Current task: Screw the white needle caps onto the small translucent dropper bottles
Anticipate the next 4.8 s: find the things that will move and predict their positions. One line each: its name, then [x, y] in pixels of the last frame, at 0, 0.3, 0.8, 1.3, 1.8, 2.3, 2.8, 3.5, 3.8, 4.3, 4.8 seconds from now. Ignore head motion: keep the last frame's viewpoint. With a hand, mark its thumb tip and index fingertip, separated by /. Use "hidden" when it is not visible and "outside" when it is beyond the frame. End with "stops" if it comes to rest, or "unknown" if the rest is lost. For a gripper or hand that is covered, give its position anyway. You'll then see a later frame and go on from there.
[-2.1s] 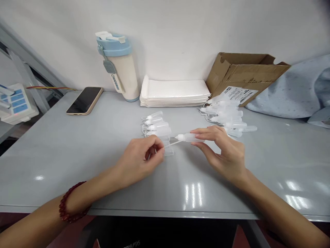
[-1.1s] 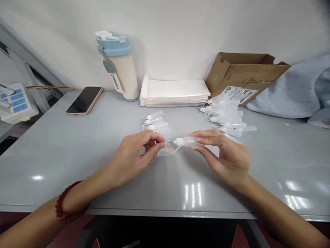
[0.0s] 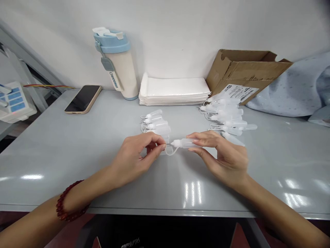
translucent dropper bottle with white cap: [185, 143] [184, 145] [185, 143] [184, 147] [183, 147] [183, 145] [166, 141] [160, 139] stops
translucent dropper bottle with white cap: [234, 139] [234, 139] [234, 139] [234, 139] [234, 139] [234, 139] [234, 139] [234, 139] [234, 139] [235, 141] [224, 146]
left hand: [163, 146]/[163, 150] [164, 147]/[165, 151] [164, 148]/[164, 146] [163, 150]/[165, 153] [163, 150]/[166, 151] [160, 146]/[163, 149] [147, 142]/[148, 147] [141, 140]/[143, 144] [139, 137]/[141, 140] [140, 131]/[141, 135] [151, 138]/[153, 142]
right hand: [193, 148]/[194, 147] [193, 149]/[193, 150] [193, 150]/[194, 146] [191, 152]/[190, 151] [190, 152]/[188, 149] [187, 150]/[187, 144] [184, 149]/[176, 142] [181, 152]/[171, 146] [195, 136]/[190, 132] [226, 136]/[242, 138] unknown

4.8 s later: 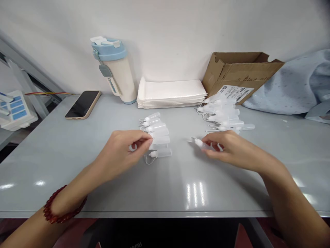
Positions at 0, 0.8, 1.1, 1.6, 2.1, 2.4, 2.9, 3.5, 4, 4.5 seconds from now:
translucent dropper bottle with white cap: [221, 147] [190, 163] [189, 161] [189, 162] [188, 162] [187, 163] [187, 162] [183, 150] [183, 153] [183, 154]
left hand: [149, 141]/[152, 145] [162, 155]/[166, 160] [164, 160]/[169, 163] [164, 160]/[169, 162] [165, 161]/[169, 167] [165, 162]/[169, 167] [166, 165]/[172, 164] [162, 153]/[162, 160] [163, 156]/[163, 165] [164, 157]/[166, 166]

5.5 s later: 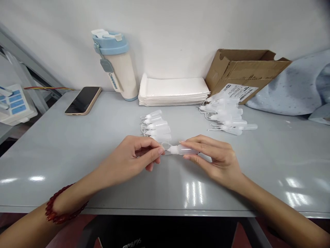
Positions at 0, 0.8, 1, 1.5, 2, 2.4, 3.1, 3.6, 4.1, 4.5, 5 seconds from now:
translucent dropper bottle with white cap: [183, 149] [168, 145] [165, 148] [163, 146] stops
translucent dropper bottle with white cap: [231, 130] [231, 130] [231, 130] [231, 130] [231, 130] [231, 129] [215, 137] [192, 150] [192, 153] [190, 156] [190, 158]
left hand: [164, 150]/[161, 163] [153, 147]/[152, 152] [151, 148]/[148, 157] [147, 149]/[144, 159] [144, 143]/[140, 153] [144, 136]/[140, 147] [149, 137]/[147, 146] [161, 149]/[170, 141] [165, 150]/[168, 154] [168, 153]/[168, 156] [167, 156]/[168, 157]
right hand: [188, 155]/[179, 146] [183, 152]/[178, 143] [179, 152]/[175, 147] [179, 150]/[174, 144] [197, 135]/[193, 133] [235, 127]/[235, 128] [212, 140]/[210, 135] [193, 155]/[182, 148] [193, 157]/[181, 149] [191, 161]/[179, 152] [191, 163]/[178, 155]

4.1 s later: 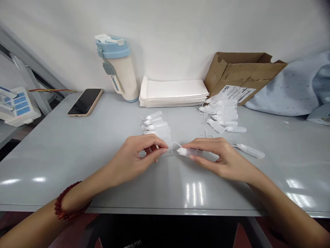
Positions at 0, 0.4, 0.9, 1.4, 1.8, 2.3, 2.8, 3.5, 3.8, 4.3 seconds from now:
translucent dropper bottle with white cap: [191, 152] [189, 156] [189, 157] [188, 156] [188, 155] [188, 154] [187, 154] [187, 156] [185, 152] [156, 119]
left hand: [165, 150]/[168, 154] [168, 153]/[168, 156] [167, 155]/[168, 157] [167, 154]/[169, 156] [167, 154]/[168, 156] [167, 153]/[169, 157] [167, 155]/[171, 157] [168, 157]/[173, 159] [166, 151]/[168, 153] [143, 120]/[143, 120]
right hand: [192, 157]/[180, 149] [190, 161]/[179, 152] [191, 162]/[178, 155] [190, 161]/[177, 154] [190, 160]/[177, 153] [189, 159]/[177, 152] [188, 158]/[175, 152] [187, 160]/[176, 155] [185, 157]/[176, 149] [207, 132]/[204, 133]

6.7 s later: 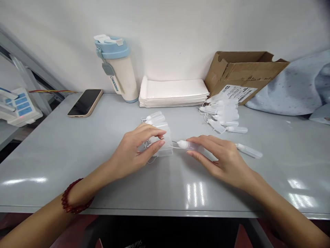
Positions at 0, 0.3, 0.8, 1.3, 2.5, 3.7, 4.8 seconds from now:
translucent dropper bottle with white cap: [190, 145] [191, 144] [187, 149] [187, 149] [185, 152] [184, 153] [156, 114]
left hand: [163, 142]/[168, 135] [163, 143]/[167, 144] [166, 149]/[171, 152] [166, 149]/[171, 152] [167, 153]/[173, 156] [168, 154]/[174, 157] [140, 115]/[141, 120]
right hand: [193, 152]/[185, 146] [193, 151]/[187, 144] [189, 155]/[185, 149] [190, 156]/[185, 149] [188, 156]/[181, 152] [189, 157]/[178, 150] [193, 147]/[191, 126]

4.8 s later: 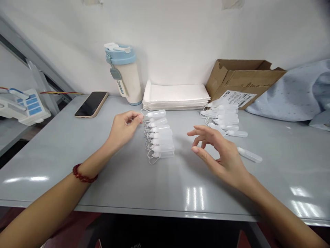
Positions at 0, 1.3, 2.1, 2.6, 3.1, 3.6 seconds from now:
translucent dropper bottle with white cap: [249, 155] [239, 151] [196, 147] [198, 145] [192, 152] [191, 152]
left hand: [144, 117]/[144, 122] [148, 122]/[150, 123] [166, 146]/[170, 150] [168, 147]/[167, 153] [171, 149]/[175, 156] [171, 149]/[177, 154]
right hand: [194, 148]/[193, 128] [224, 150]/[226, 152] [193, 152]/[188, 145] [196, 150]/[191, 144] [190, 156]/[184, 150] [188, 158]/[184, 151]

